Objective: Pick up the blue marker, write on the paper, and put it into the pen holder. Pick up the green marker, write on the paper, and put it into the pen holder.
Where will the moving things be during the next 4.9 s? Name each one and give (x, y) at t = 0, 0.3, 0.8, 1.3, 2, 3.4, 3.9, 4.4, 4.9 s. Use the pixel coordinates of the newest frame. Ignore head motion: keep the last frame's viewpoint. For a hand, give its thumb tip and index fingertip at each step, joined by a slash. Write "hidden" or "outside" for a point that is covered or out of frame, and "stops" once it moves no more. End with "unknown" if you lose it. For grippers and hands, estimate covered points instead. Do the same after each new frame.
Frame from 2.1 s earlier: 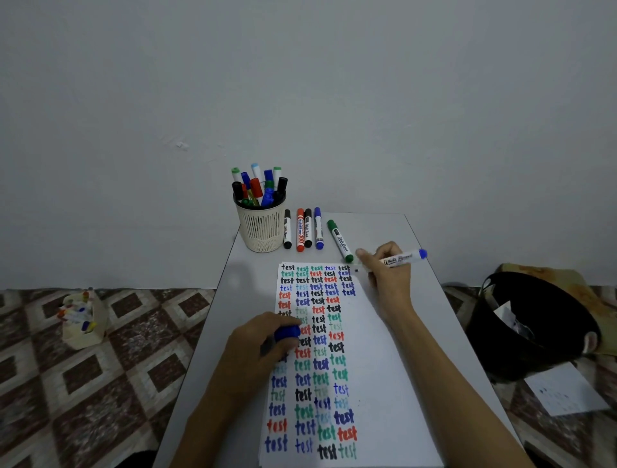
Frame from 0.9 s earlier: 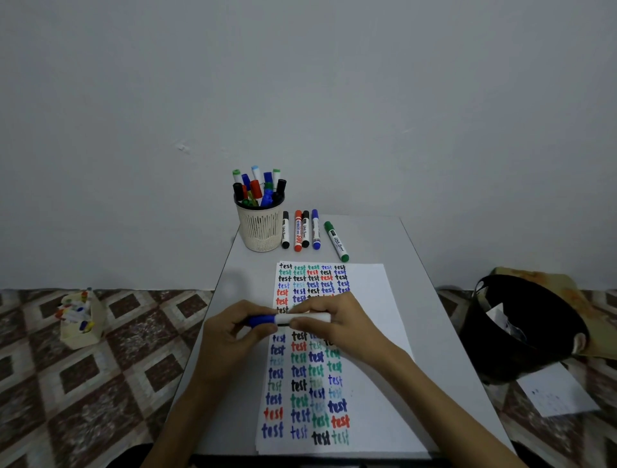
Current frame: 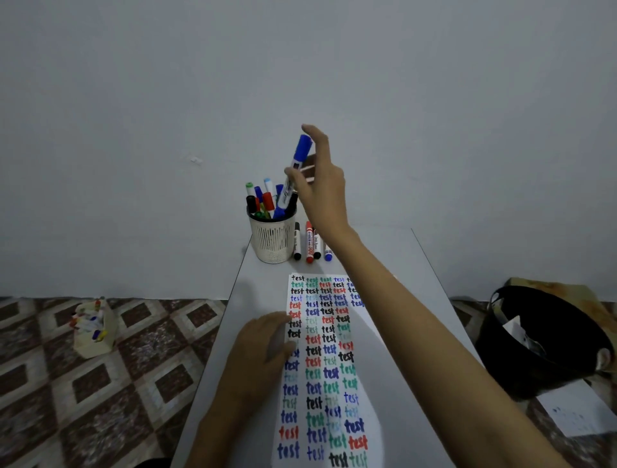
blue whiteboard marker: (291, 178) (268, 203) (273, 213) stops
green marker: (349, 253) (349, 253) (345, 249) (339, 271) (307, 318) (385, 286) stops
blue marker cap: (303, 149) (271, 193) (273, 212) stops
green marker cap: (341, 239) (341, 239) (339, 239) (312, 286) hidden (296, 348) stops
left hand: (298, 339)/(292, 310) (295, 338)/(294, 316) (292, 340)/(295, 322) (297, 334)/(288, 303) (297, 336)/(306, 325) (308, 353)/(308, 339) stops
right hand: (291, 168)/(305, 130) (269, 201)/(270, 181) (343, 246)/(359, 242) (347, 259)/(350, 258) (294, 319)/(298, 318) (355, 291)/(369, 292) stops

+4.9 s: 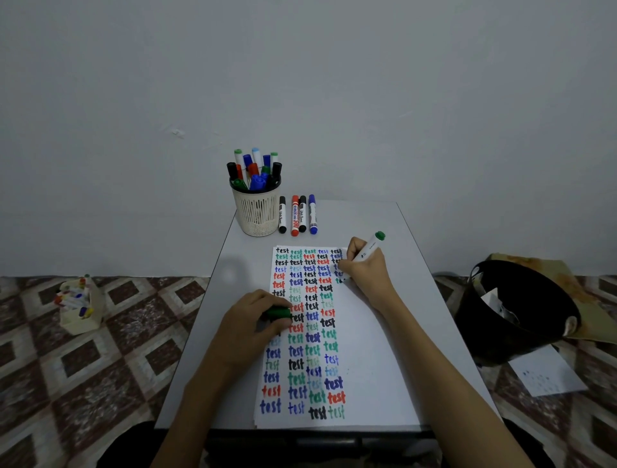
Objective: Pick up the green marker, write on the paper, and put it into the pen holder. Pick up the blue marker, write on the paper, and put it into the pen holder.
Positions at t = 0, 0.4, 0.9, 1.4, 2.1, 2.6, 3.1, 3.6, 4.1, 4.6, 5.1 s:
green marker: (364, 253) (366, 253) (370, 253) (382, 251) (332, 285) (299, 302) (286, 292) (264, 122) (256, 150) (250, 172) hidden
blue marker: (312, 214) (312, 214) (312, 214) (312, 214) (312, 214) (312, 214) (312, 214) (312, 214) (316, 217) (320, 219) (317, 258)
green marker cap: (278, 313) (278, 313) (278, 313) (275, 307) (272, 300) (266, 302) (265, 294) (268, 91) (257, 138) (250, 172) hidden
blue marker cap: (311, 200) (311, 200) (311, 200) (311, 200) (311, 200) (311, 200) (311, 200) (313, 203) (314, 206) (316, 209) (290, 282)
left hand: (291, 318)/(291, 306) (292, 318)/(291, 306) (292, 319)/(291, 305) (283, 312)/(287, 298) (278, 303)/(279, 292) (269, 299)/(276, 296) (272, 293)/(275, 283) (278, 301)/(271, 270) (277, 299)/(272, 270) (280, 300)/(273, 272) (294, 300)/(278, 262)
right hand: (338, 265)/(351, 264) (341, 263)/(354, 262) (348, 262)/(358, 260) (350, 242)/(368, 247) (314, 290)/(322, 283) (290, 302)/(286, 300) (286, 293)/(282, 288) (271, 121)/(277, 78) (250, 162)/(249, 158) (319, 233)/(319, 229) (321, 246)/(316, 252)

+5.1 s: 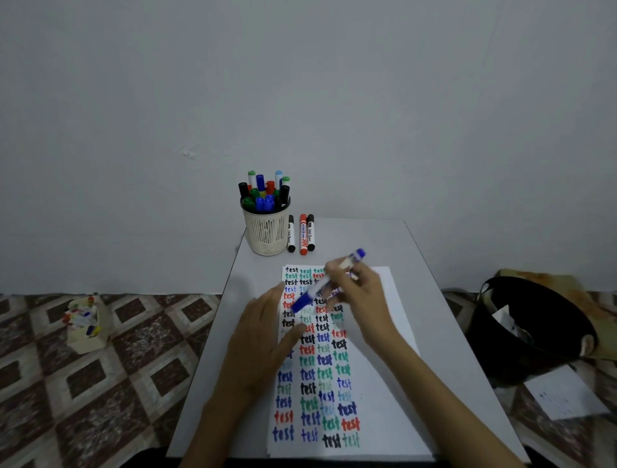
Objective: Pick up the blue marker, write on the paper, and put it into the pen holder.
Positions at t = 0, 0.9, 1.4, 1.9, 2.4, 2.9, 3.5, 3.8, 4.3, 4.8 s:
blue marker: (329, 280) (393, 270) (387, 277) (380, 280) (387, 278) (383, 277) (388, 276) (394, 278) (387, 275) (371, 277)
blue marker cap: (302, 303) (284, 328) (280, 333) (278, 335) (278, 335) (278, 333) (279, 332) (278, 333) (276, 334) (275, 320)
left hand: (305, 322)/(288, 283) (291, 325)/(300, 314) (288, 328)/(299, 303) (289, 329)/(298, 310) (290, 330)/(298, 315) (290, 330)/(299, 317) (291, 330)/(299, 318) (289, 329)/(298, 318) (290, 330)/(293, 316) (287, 320)/(286, 310)
right hand: (332, 267)/(326, 272) (368, 261)/(374, 261) (354, 289)/(368, 287) (353, 294)/(360, 288) (356, 293)/(364, 287) (357, 294)/(364, 288) (359, 291)/(365, 286) (364, 291)/(371, 286) (359, 291)/(368, 289) (354, 276)/(350, 270)

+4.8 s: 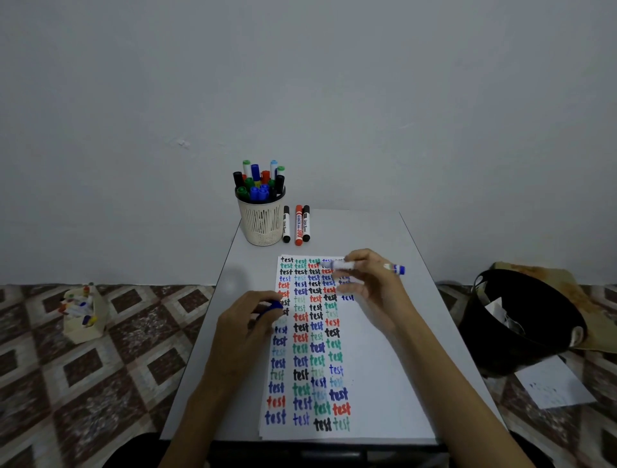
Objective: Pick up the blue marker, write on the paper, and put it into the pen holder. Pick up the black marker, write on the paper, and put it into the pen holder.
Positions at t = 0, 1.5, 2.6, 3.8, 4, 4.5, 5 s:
blue marker: (364, 266) (286, 316) (265, 134) (256, 176) stops
black marker: (307, 224) (307, 224) (307, 224) (316, 233) (334, 232) (301, 295) (301, 301)
blue marker cap: (269, 308) (252, 316) (275, 106) (255, 174) stops
black marker cap: (307, 209) (307, 209) hidden (306, 225) (320, 244) hidden hidden
left hand: (280, 309)/(279, 299) (268, 313)/(275, 307) (282, 312)/(279, 290) (284, 312)/(280, 292) (286, 311)/(277, 288) (286, 309)/(294, 297) (288, 313)/(294, 305)
right hand: (348, 265)/(344, 260) (294, 312)/(288, 312) (272, 130)/(287, 90) (318, 237)/(320, 233) (344, 225)/(347, 220) (294, 291)/(293, 290) (286, 301)/(286, 300)

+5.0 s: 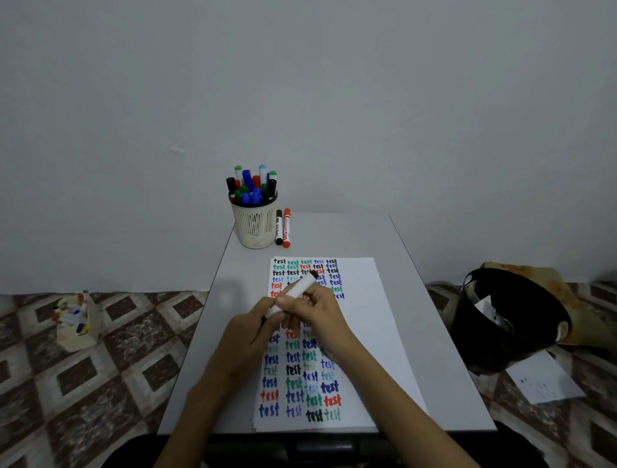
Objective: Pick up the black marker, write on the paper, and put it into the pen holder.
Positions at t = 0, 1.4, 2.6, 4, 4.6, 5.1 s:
black marker: (291, 295) (361, 277) (358, 278) (383, 273) (329, 296) (297, 312)
left hand: (280, 310)/(286, 303) (280, 318)/(278, 312) (285, 322)/(279, 314) (280, 321)/(280, 309) (279, 315)/(280, 300) (269, 311)/(274, 304)
right hand: (278, 299)/(278, 298) (334, 288)/(346, 286) (335, 292)/(348, 288) (349, 264)/(368, 271) (320, 296)/(325, 292) (295, 314)/(294, 308)

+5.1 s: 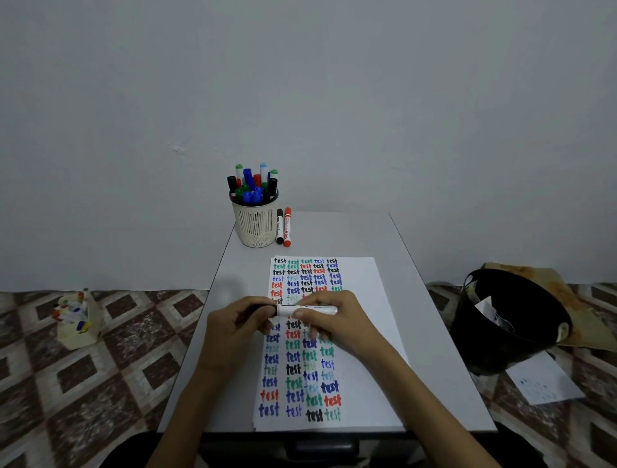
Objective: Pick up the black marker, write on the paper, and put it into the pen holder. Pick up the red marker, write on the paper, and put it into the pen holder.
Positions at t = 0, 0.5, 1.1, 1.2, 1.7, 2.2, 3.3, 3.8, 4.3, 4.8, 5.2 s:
black marker: (297, 311) (287, 308) (288, 238) (281, 201) (254, 154) (252, 174) (259, 177) stops
red marker: (287, 227) (287, 227) (287, 227) (287, 227) (287, 227) (287, 227) (317, 242) (299, 291) (298, 295) (377, 279) (369, 278)
black marker cap: (262, 311) (256, 309) (270, 228) (277, 177) (256, 130) (251, 163) (258, 168) stops
red marker cap: (287, 212) (287, 212) (287, 212) (287, 212) (287, 212) (287, 212) (292, 260) (284, 277) (275, 295) (264, 316) (271, 320)
left hand: (269, 310)/(274, 303) (265, 307)/(269, 300) (279, 306)/(261, 274) (278, 308)/(268, 280) (273, 306)/(268, 281) (274, 305)/(269, 280) (278, 305)/(264, 276) (283, 310)/(289, 305) (284, 309)/(292, 300) (281, 314)/(275, 298) (287, 327)/(284, 316)
right hand: (295, 313)/(295, 307) (288, 303)/(288, 314) (285, 242)/(284, 231) (277, 200)/(280, 172) (262, 150)/(260, 126) (256, 166)/(257, 159) (327, 234)/(326, 238) (282, 300)/(283, 298) (287, 299)/(287, 294) (336, 280)/(346, 277) (335, 292)/(350, 290)

